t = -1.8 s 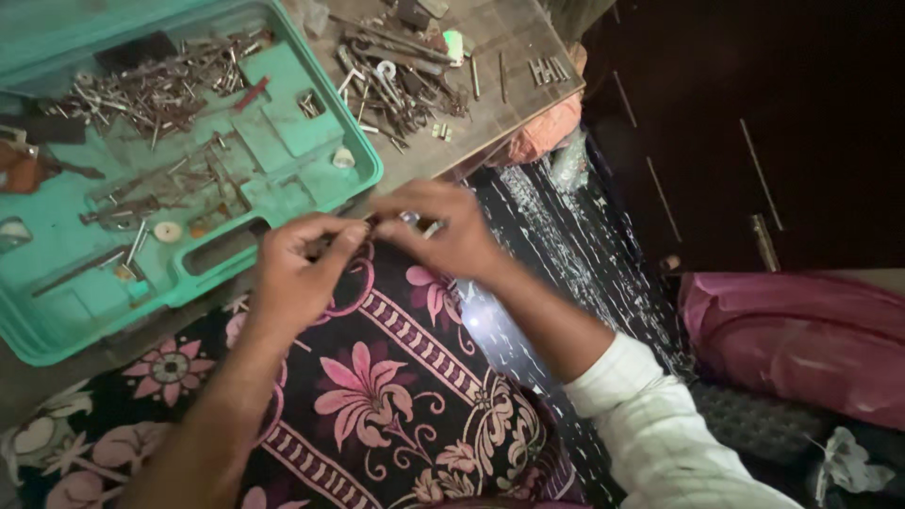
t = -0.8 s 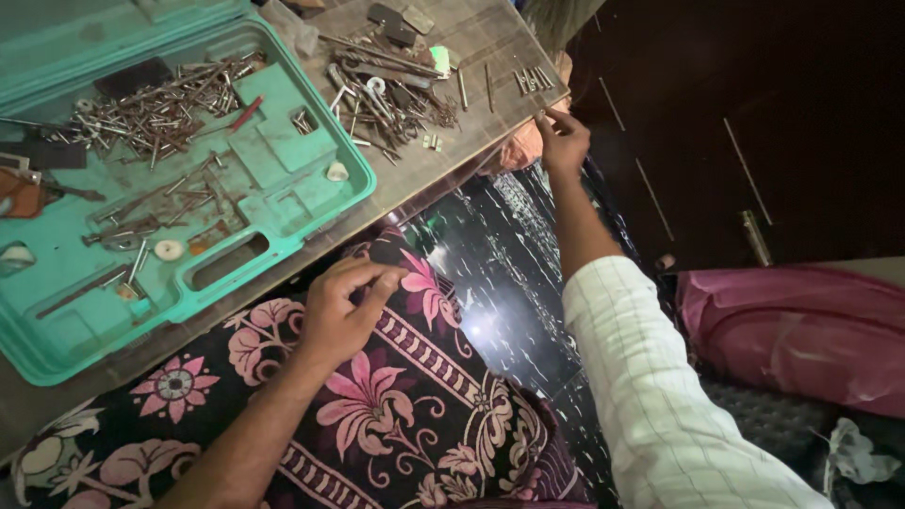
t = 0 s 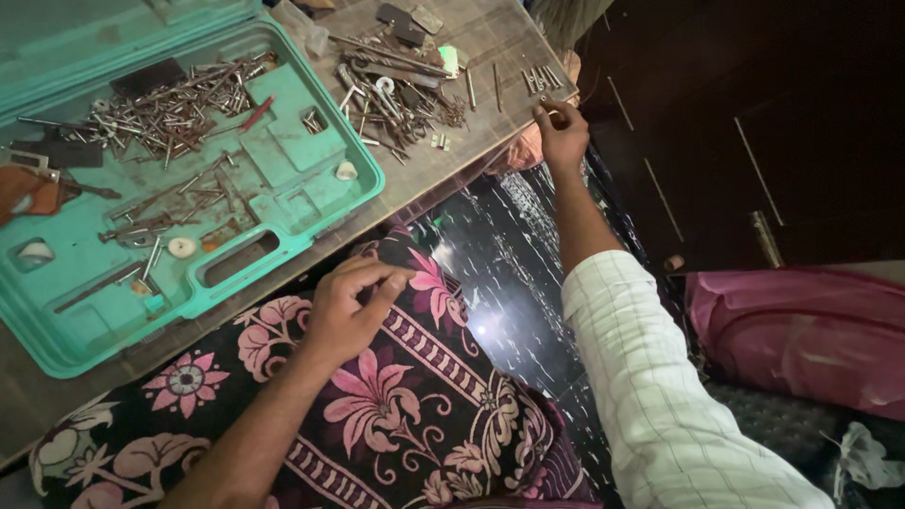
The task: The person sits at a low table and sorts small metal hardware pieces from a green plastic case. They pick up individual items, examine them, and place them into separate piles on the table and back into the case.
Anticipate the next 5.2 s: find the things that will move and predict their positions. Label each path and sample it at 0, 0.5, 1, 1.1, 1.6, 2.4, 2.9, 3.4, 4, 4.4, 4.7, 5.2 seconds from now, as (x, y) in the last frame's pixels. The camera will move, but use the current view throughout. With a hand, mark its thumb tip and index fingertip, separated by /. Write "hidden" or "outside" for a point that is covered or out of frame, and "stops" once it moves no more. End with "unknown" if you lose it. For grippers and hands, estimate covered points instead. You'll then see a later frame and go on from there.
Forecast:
small metal nut: (540, 100) hidden hidden hidden (491, 98) stops
small dark metal piece: hidden hidden hidden (189, 145) (176, 137) (377, 93) hidden hidden hidden hidden hidden hidden
thin metal nail: hidden hidden hidden hidden hidden hidden hidden (148, 155) (143, 195) (91, 166) (87, 163) (106, 174)
left hand: (403, 278)/(410, 274) (114, 207)/(114, 213) outside outside (50, 183)/(49, 168) (73, 168)/(76, 153) (61, 169)/(64, 155) (87, 166)/(89, 151) (114, 174)/(118, 167) (76, 175)/(84, 149) (84, 176)/(83, 150) (77, 174)/(96, 170)
right hand: (536, 111)/(544, 105) (458, 96)/(468, 99) (200, 149)/(200, 137) (190, 154)/(198, 132) (171, 130)/(170, 125) (374, 94)/(376, 80) (171, 157)/(160, 148) (148, 159)/(143, 149) (146, 191)/(137, 190) (163, 129)/(142, 106) (160, 144)/(162, 147) (125, 188)/(113, 165)

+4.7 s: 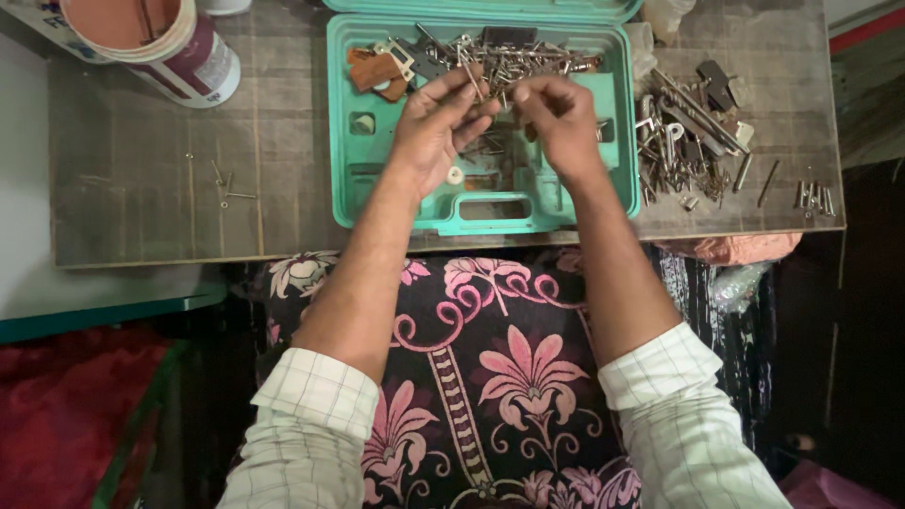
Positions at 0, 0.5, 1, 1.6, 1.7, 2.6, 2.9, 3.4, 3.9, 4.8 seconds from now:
thin metal nail: (474, 82) (490, 99) (662, 122) hidden hidden hidden hidden hidden hidden hidden
silver threaded bolt: hidden hidden hidden hidden hidden hidden hidden hidden (500, 101) (483, 82)
left hand: (468, 90)/(476, 71) (475, 89)/(481, 92) (415, 54)/(423, 64) (418, 56)/(431, 67) (419, 54)/(432, 64) (492, 124)/(495, 98) (433, 83)/(431, 64) (450, 88)/(439, 62) (486, 102)/(493, 92) (484, 96)/(485, 90)
right hand: (521, 95)/(517, 97) (497, 117)/(501, 96) (667, 125)/(673, 124) (576, 102)/(588, 96) (501, 85)/(520, 81) (524, 118)/(526, 110) (469, 83)/(483, 71) (474, 77)/(486, 70) (512, 102)/(517, 96) (484, 113)/(482, 106)

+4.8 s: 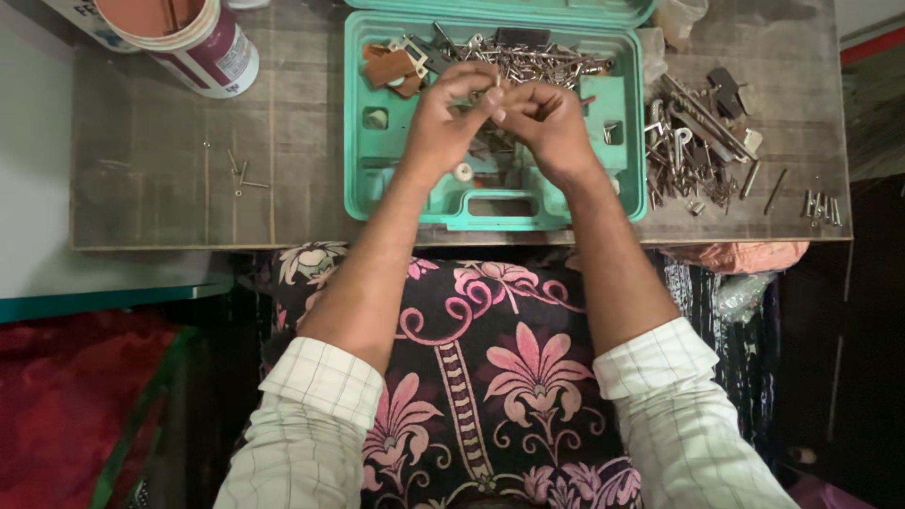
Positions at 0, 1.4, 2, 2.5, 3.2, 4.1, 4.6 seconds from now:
silver threaded bolt: (498, 85) (503, 88) (502, 94) (495, 104) (495, 113) (503, 118) (512, 107)
left hand: (498, 98)/(499, 92) (503, 111)/(477, 73) (499, 107)/(473, 82) (499, 99)/(501, 69) (492, 103)/(484, 61) (499, 99)/(481, 110) (478, 104)/(487, 93)
right hand: (497, 114)/(496, 107) (505, 108)/(507, 103) (501, 111)/(503, 109) (494, 115)/(493, 109) (496, 118)/(492, 118) (503, 125)/(515, 118) (514, 118)/(518, 114)

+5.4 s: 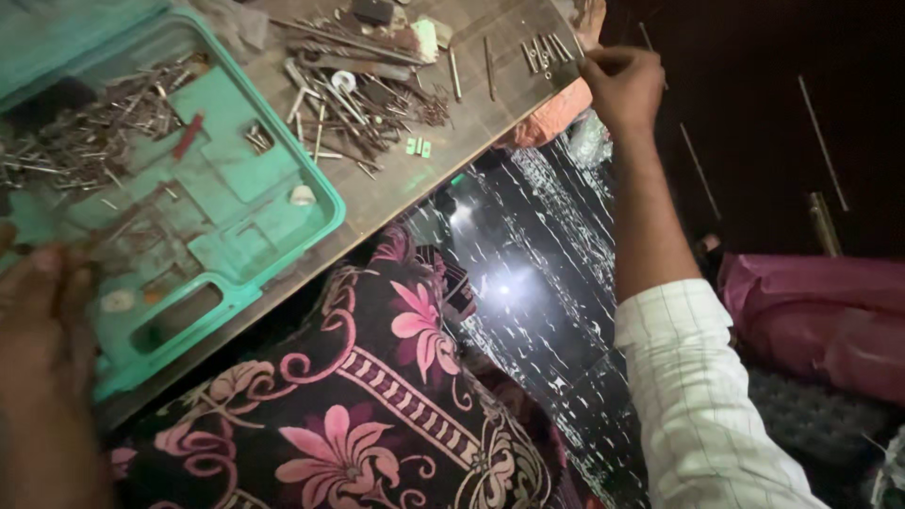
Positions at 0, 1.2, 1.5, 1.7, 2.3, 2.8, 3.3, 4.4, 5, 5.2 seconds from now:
silver threaded bolt: (580, 49) (560, 54) stops
small metal nut: hidden hidden (425, 203) (442, 192) (554, 83) hidden hidden hidden hidden hidden
silver threaded bolt: hidden hidden hidden hidden hidden hidden hidden (28, 240) (65, 252) (60, 245)
left hand: (47, 264)/(29, 246) (314, 256)/(294, 221) (417, 197)/(406, 179) (436, 191)/(430, 171) (475, 212)/(474, 200) (381, 231)/(380, 213) outside outside (47, 255)/(44, 249) (40, 254)/(35, 247)
right hand: (584, 61)/(593, 53) (430, 218)/(426, 202) (432, 212)/(432, 196) (452, 199)/(450, 195) (561, 83)/(565, 89) (518, 75)/(518, 80) (110, 158)/(95, 140) (75, 236)/(74, 230) (78, 257)/(85, 259) (78, 259)/(88, 253)

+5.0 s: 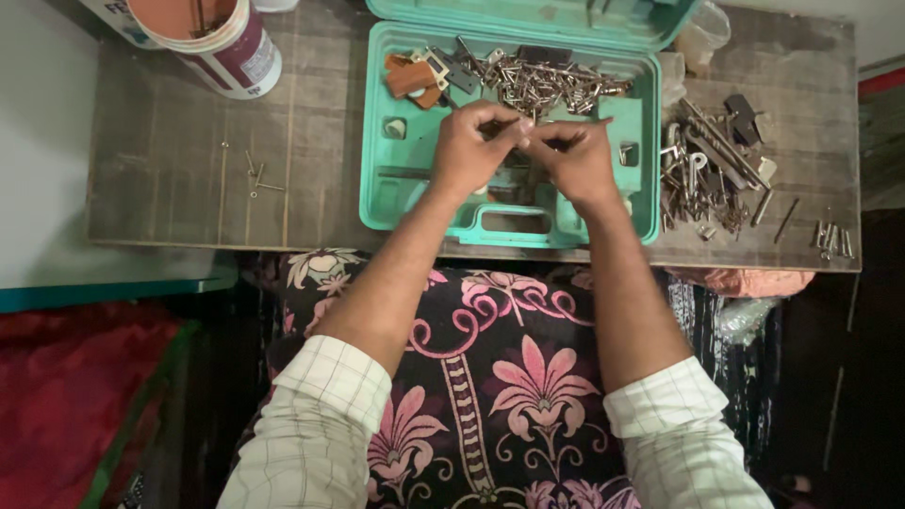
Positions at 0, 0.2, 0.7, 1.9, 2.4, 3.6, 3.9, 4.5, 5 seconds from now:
silver threaded bolt: (526, 130) (532, 125) (523, 139) (522, 132) (524, 139) (532, 141) (789, 191) (826, 246) hidden
left hand: (527, 126)/(520, 121) (531, 124)/(524, 117) (524, 119)/(520, 114) (523, 114)/(518, 110) (516, 127)/(505, 123) (498, 103)/(474, 134) (503, 115)/(496, 117) (524, 130)/(523, 128) (601, 220)/(607, 215)
right hand: (525, 138)/(521, 141) (523, 139)/(527, 140) (527, 143)/(519, 147) (522, 139)/(521, 137) (530, 148)/(541, 144) (541, 152)/(549, 145) (801, 197)/(809, 190) (814, 253)/(831, 259) (632, 248)/(645, 222)

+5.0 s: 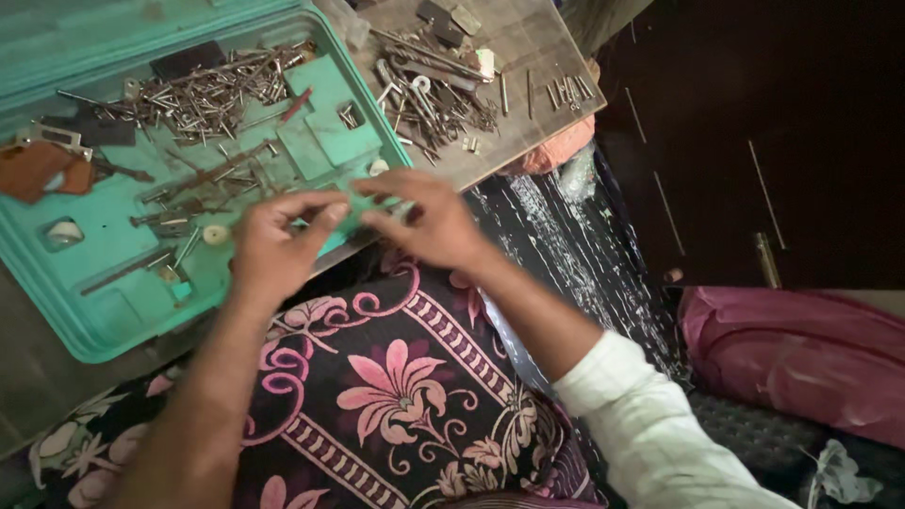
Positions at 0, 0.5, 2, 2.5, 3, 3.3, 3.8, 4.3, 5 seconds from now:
long rusty metal rod: hidden hidden hidden (229, 62) (180, 127) (142, 109) (125, 112) (377, 76) hidden
left hand: (331, 211)/(335, 202) (373, 247)/(367, 219) (65, 170)/(63, 161) (114, 165)/(102, 147) (160, 158)/(158, 139) (142, 161)/(149, 140) (148, 163)/(164, 146) (43, 164)/(78, 138) (28, 164)/(59, 138)
right hand: (378, 218)/(370, 187) (497, 162)/(491, 154) (229, 111)/(219, 92) (237, 45)/(233, 25) (188, 106)/(175, 71) (166, 116)/(152, 85) (150, 149)/(134, 136) (384, 88)/(395, 82) (280, 125)/(269, 114)

